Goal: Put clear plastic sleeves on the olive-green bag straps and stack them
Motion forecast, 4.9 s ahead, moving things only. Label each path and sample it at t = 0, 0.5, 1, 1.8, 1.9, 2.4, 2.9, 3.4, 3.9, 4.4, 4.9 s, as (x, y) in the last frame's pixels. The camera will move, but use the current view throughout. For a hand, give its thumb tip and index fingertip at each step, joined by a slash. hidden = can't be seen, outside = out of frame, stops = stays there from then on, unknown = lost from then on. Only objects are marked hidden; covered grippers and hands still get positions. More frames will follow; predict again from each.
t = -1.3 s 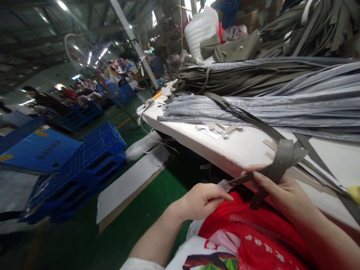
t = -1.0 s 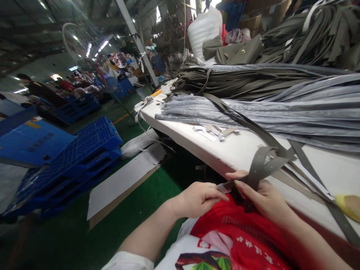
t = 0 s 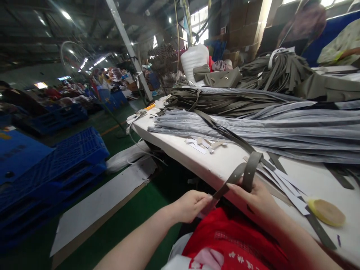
pair of olive-green bag straps: (251, 159) (228, 153) (237, 159) (232, 156) (233, 156) (238, 155) stops
clear plastic sleeve: (206, 209) (208, 189) (200, 201) (206, 205) (209, 199) (212, 193) (212, 187) stops
left hand: (215, 196)/(216, 210) (209, 186)/(212, 204) (200, 174)/(208, 182) (206, 179)/(211, 184) (205, 181)/(209, 177) (215, 199)/(216, 192) (216, 198)/(214, 198) (214, 196)/(211, 196) (215, 194)/(213, 203) (210, 187)/(216, 196) (210, 187)/(214, 200)
right hand: (227, 186)/(225, 192) (216, 185)/(218, 194) (218, 187)/(216, 196) (214, 194)/(213, 196) (215, 194)/(215, 197) (214, 192)/(217, 197) (281, 174)/(248, 180) (257, 179)/(249, 189) (238, 174)/(236, 187) (223, 175)/(223, 183) (214, 185)/(219, 196)

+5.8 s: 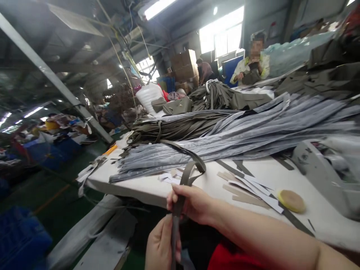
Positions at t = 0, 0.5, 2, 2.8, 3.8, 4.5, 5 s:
pair of olive-green bag straps: (190, 168) (183, 171) (182, 174) (180, 189) (187, 188) (188, 181) (191, 168)
clear plastic sleeve: (177, 251) (171, 233) (175, 241) (176, 239) (183, 217) (181, 210) (182, 208)
left hand: (170, 218)/(179, 232) (162, 212)/(173, 225) (168, 203)/(175, 223) (171, 204)/(178, 223) (177, 190)/(194, 200) (178, 183)/(192, 192) (184, 169)/(197, 176)
right hand: (173, 184)/(177, 200) (157, 196)/(152, 211) (167, 179)/(161, 197) (173, 168)/(168, 178) (177, 163)/(171, 180) unknown

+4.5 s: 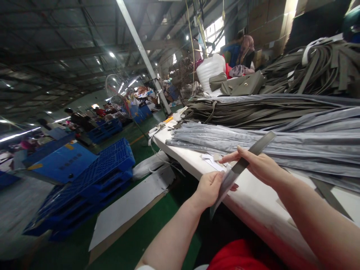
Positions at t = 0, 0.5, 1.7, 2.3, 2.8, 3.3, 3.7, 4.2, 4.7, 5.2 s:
pair of olive-green bag straps: (235, 173) (244, 164) (236, 170) (239, 163) (245, 168) (228, 164) (244, 171) (243, 158) (228, 141) (236, 134)
clear plastic sleeve: (220, 194) (222, 195) (222, 185) (216, 183) (223, 185) (221, 177) (228, 195) (227, 182) (214, 167) (224, 158)
left hand: (225, 170)/(235, 184) (237, 160)/(248, 173) (222, 171)/(223, 187) (223, 172)/(224, 187) (228, 174)/(229, 192) (215, 167)/(219, 183) (228, 177)/(235, 191) (239, 163)/(245, 175) (242, 106)/(244, 126) (293, 40)/(277, 85)

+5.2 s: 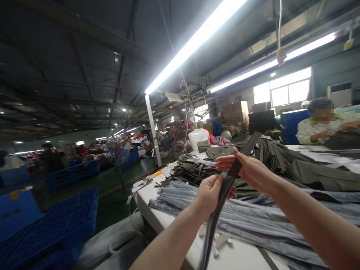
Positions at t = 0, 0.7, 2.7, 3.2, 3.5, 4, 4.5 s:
pair of olive-green bag straps: (219, 204) (224, 212) (247, 208) hidden hidden hidden hidden
clear plastic sleeve: (210, 232) (218, 228) (247, 208) hidden hidden hidden hidden
left hand: (225, 173)/(229, 183) (242, 162)/(243, 172) (167, 171)/(166, 172) (237, 257)/(228, 228) outside/(244, 244) outside/(242, 245) outside/(241, 246)
right hand: (229, 150)/(217, 163) (245, 137)/(246, 139) unknown

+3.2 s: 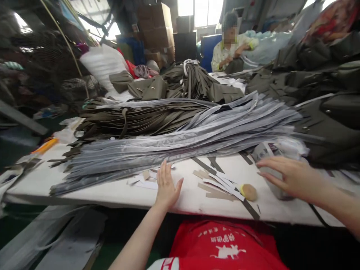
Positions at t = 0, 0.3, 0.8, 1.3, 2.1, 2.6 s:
clear plastic sleeve: hidden hidden hidden (303, 157) (322, 171) (307, 169)
left hand: (179, 177)/(169, 163) (190, 179)/(183, 165) (188, 179)/(181, 166) (186, 178)/(181, 167) stops
right hand: (261, 172)/(256, 166) (255, 204)/(248, 187) (259, 200)/(254, 185) (305, 165)/(306, 162) (330, 162)/(329, 168) (311, 173)/(311, 172)

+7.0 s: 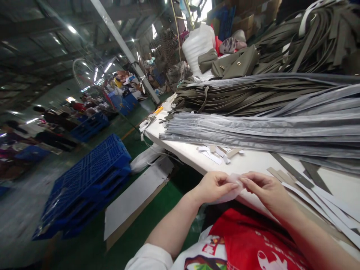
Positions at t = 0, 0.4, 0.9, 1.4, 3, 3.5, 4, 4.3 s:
clear plastic sleeve: (232, 189) (237, 184) (232, 190) (241, 193) (226, 159) (224, 156) (221, 152) (223, 153)
pair of olive-green bag straps: hidden hidden hidden hidden hidden hidden (243, 104) (254, 137)
left hand: (239, 187)/(237, 190) (240, 183)/(242, 190) (235, 187)/(244, 193) (241, 198)/(255, 203) (231, 167)/(232, 174) unknown
right hand: (239, 180)/(238, 184) (247, 181)/(239, 181) (244, 181)/(244, 184) (247, 184)/(253, 191) (244, 125)/(246, 129) (238, 104)/(235, 103) (245, 109)/(246, 108) (248, 142)/(243, 139)

